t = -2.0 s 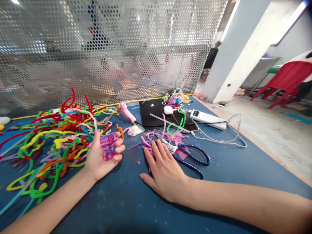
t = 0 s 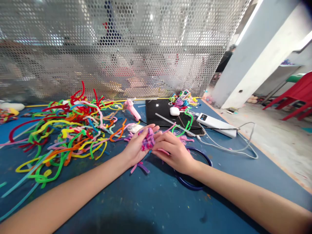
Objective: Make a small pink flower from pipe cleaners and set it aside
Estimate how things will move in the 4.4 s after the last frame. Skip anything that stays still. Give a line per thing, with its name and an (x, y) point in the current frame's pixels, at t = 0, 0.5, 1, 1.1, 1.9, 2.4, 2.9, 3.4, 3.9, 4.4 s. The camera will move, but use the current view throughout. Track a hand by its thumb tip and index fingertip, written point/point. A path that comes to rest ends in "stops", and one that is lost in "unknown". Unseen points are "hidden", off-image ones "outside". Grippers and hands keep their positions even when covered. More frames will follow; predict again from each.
pink and purple woven pipe cleaner piece: (148, 139) (156, 157) (161, 143) (161, 143) (160, 144) (163, 149) (163, 146) (160, 143) (160, 146) (167, 145)
left hand: (149, 129)/(153, 126) (156, 129)/(166, 137) (163, 137)/(162, 139) (163, 138)/(160, 140) (159, 134)/(159, 138) (162, 140)/(162, 138) (162, 137)/(160, 137) (160, 135)/(159, 133) stops
right hand: (154, 152)/(152, 153) (156, 144)/(155, 148) (163, 133)/(163, 138) (163, 134)/(162, 138) (162, 135)/(162, 140) (161, 137)/(162, 143) (165, 131)/(170, 143) (161, 136)/(163, 143) (160, 138)/(163, 145) (162, 133)/(159, 131)

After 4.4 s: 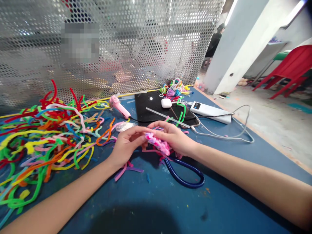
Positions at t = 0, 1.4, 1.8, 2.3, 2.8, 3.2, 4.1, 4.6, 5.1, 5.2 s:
pink and purple woven pipe cleaner piece: (158, 144) (150, 126) (149, 132) (150, 138) (149, 134) (149, 131) (147, 128) stops
left hand: (149, 136)/(151, 131) (142, 129)/(142, 127) (144, 130)/(147, 131) (148, 136)/(148, 140) (145, 131)/(147, 131) (148, 135)/(148, 131) (142, 128)/(142, 123) (144, 130)/(143, 122) (145, 131)/(146, 124) (145, 132)/(147, 125)
right hand: (151, 131)/(149, 128) (159, 123)/(156, 121) (156, 127)/(152, 131) (152, 135)/(152, 141) (153, 131)/(152, 132) (153, 128)/(152, 131) (153, 126)/(151, 128) (149, 138)/(148, 120) (150, 134)/(150, 128) (151, 133)/(151, 131)

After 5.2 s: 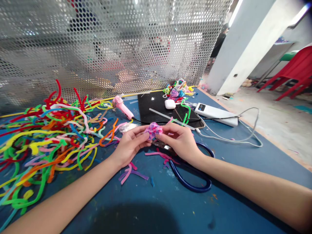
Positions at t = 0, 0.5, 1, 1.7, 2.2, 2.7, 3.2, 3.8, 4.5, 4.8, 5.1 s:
pink and purple woven pipe cleaner piece: (154, 131) (152, 134) (151, 135) (152, 140) (151, 137) (154, 141) (149, 138) (160, 138) (161, 142) (162, 148) (157, 148)
left hand: (150, 134)/(152, 127) (151, 134)/(156, 128) (151, 132)/(153, 133) (153, 136)/(158, 131) (158, 145)/(152, 123) (160, 147)/(155, 133) (150, 140)/(147, 131) (157, 145)/(156, 137) (162, 155)/(158, 133) (165, 160)/(161, 139) (158, 153)/(156, 138)
right hand: (156, 135)/(156, 133) (156, 133)/(158, 134) (150, 148)/(149, 126) (155, 143)/(147, 134) (157, 137)/(151, 129) (157, 142)/(154, 135) (156, 146)/(156, 135) (160, 140)/(155, 138) (159, 143)/(160, 133) (158, 148)/(158, 140) (160, 150)/(158, 143)

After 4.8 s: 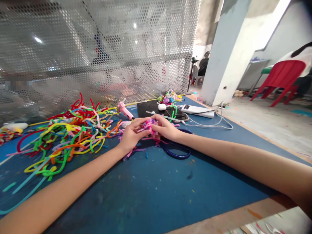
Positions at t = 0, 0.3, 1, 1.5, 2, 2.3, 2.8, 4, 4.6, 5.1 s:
pink and purple woven pipe cleaner piece: (151, 126) (147, 125) (142, 123) (146, 124) (139, 145) (142, 159) (143, 146) (148, 143) (146, 139) (146, 142)
left hand: (152, 132)/(150, 119) (147, 126)/(147, 120) (143, 119)/(143, 124) (145, 128)/(144, 123) (139, 146)/(140, 138) (138, 153)/(139, 150) (143, 148)/(144, 141) (147, 143)/(151, 143) (144, 138)/(148, 139) (145, 143)/(149, 145)
right hand: (148, 126)/(149, 123) (148, 123)/(148, 123) (148, 129)/(143, 126) (145, 130)/(147, 124) (144, 144)/(137, 138) (144, 153)/(140, 150) (146, 147)/(150, 146) (153, 141)/(155, 147) (150, 138)/(151, 141) (149, 144)/(151, 147)

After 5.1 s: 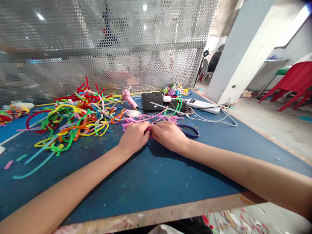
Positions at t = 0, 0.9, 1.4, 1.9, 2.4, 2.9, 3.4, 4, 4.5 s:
pink and purple woven pipe cleaner piece: (149, 130) (149, 128) (148, 130) (147, 123) (150, 125) (151, 125) (154, 125) (150, 118) (151, 122)
left hand: (149, 130)/(152, 132) (153, 125)/(150, 126) (156, 135)/(153, 131) (151, 124)/(148, 121) (153, 127)/(148, 126) (148, 124)/(149, 119) (154, 131)/(155, 118) (148, 118)/(146, 113) (149, 121)/(149, 116)
right hand: (152, 132)/(153, 135) (152, 120)/(154, 128) (152, 132)/(160, 139) (152, 120)/(158, 130) (151, 126)/(144, 119) (153, 128)/(148, 118) (153, 123)/(152, 114) (153, 126)/(151, 114) (151, 132)/(152, 124)

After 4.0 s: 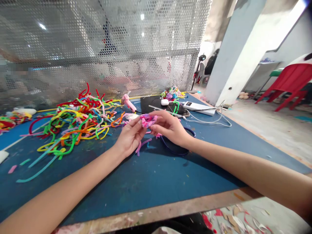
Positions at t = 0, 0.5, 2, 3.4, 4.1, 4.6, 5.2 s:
pink and purple woven pipe cleaner piece: (148, 121) (149, 125) (148, 121) (146, 122) (151, 126) (147, 134) (149, 120)
left hand: (146, 121)/(144, 117) (147, 124)/(147, 119) (144, 124)/(142, 119) (142, 123)/(139, 120) (147, 124)/(148, 119) (145, 130)/(148, 125) (144, 125)/(142, 115)
right hand: (150, 128)/(148, 117) (149, 134)/(150, 127) (152, 127)/(151, 125) (148, 135)/(152, 117) (147, 136)/(146, 119) (152, 144)/(140, 124) (153, 129)/(147, 113)

